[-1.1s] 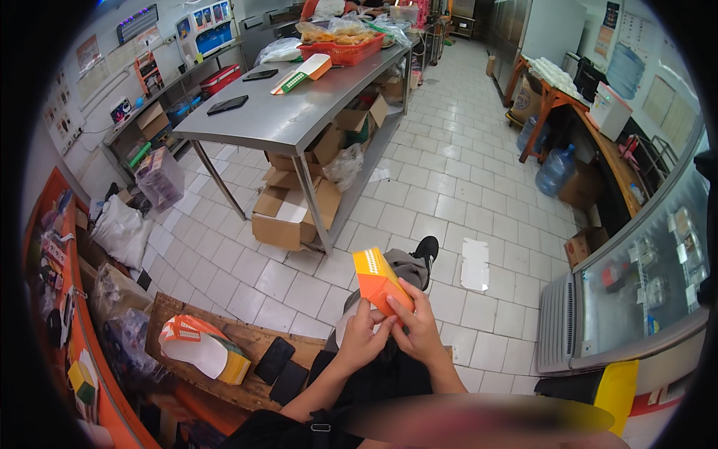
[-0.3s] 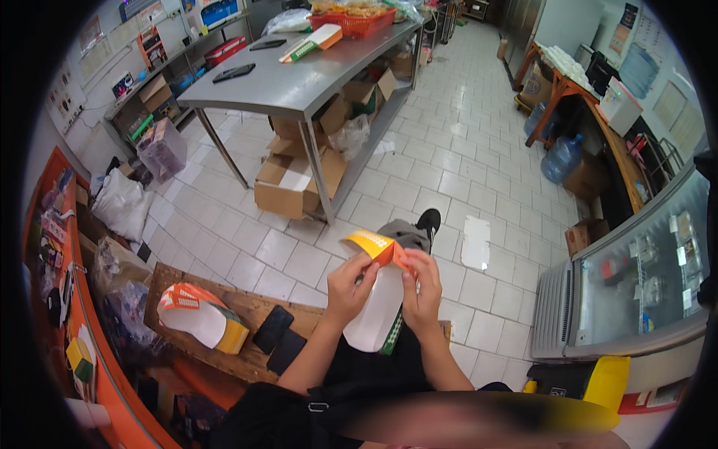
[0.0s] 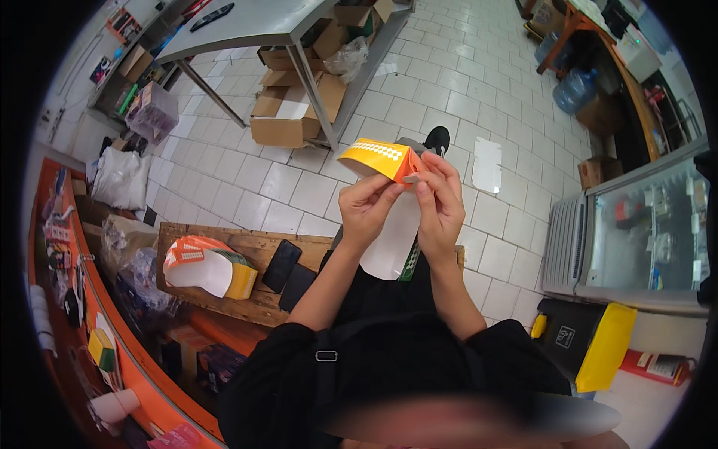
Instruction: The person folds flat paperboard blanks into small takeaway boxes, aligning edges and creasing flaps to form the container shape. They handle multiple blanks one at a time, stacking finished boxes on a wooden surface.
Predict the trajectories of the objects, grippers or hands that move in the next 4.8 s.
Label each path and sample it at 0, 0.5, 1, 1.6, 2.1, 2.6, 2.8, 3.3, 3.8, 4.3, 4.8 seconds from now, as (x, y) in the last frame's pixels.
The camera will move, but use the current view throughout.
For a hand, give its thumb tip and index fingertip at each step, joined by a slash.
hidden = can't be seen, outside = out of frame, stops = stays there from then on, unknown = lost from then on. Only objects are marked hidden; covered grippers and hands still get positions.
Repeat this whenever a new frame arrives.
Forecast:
orange, yellow and green paperboard takeaway box: (392, 202) (392, 203) (360, 160) (340, 235) (287, 269) (208, 274) (210, 245) (217, 260) (207, 255) (214, 257) (225, 254)
left hand: (399, 188)/(398, 174) (405, 194)/(398, 178) (381, 175)/(376, 160) (224, 236)/(242, 206) (286, 266)/(269, 242) (196, 279)/(189, 278) (199, 270)/(200, 267) (190, 280)/(186, 281) (205, 259)/(202, 257) (208, 268)/(198, 276) (204, 266)/(181, 247)
right hand: (417, 186)/(413, 176) (426, 189)/(419, 179) (386, 202)/(386, 178) (349, 202)/(350, 197) (282, 241)/(285, 233) (222, 249)/(214, 238) (230, 235)/(225, 230) (226, 251)/(218, 242) (226, 250)/(221, 244) (234, 248)/(230, 241) (244, 247)/(241, 243)

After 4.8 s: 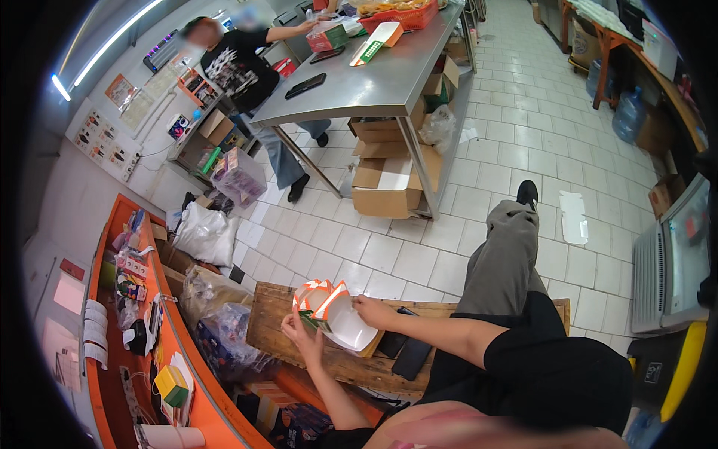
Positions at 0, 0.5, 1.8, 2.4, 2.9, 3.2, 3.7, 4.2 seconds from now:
orange, yellow and green paperboard takeaway box: (340, 318) (353, 328) (334, 331) (340, 329) (340, 336) (331, 338) (331, 341) (344, 332)
left hand: (315, 328)/(294, 307) (326, 331)/(321, 326) (315, 340)/(313, 338) (338, 335)/(321, 335) (342, 344)/(330, 338) (340, 347)/(331, 348) (336, 352)/(332, 354) (365, 333)/(358, 352)
right hand: (359, 312)/(355, 308) (361, 322)/(356, 312) (356, 316)/(344, 305) (362, 335)/(362, 312) (489, 343)/(476, 335) (661, 380)/(642, 386) (677, 362)/(644, 357) (693, 325)/(681, 329)

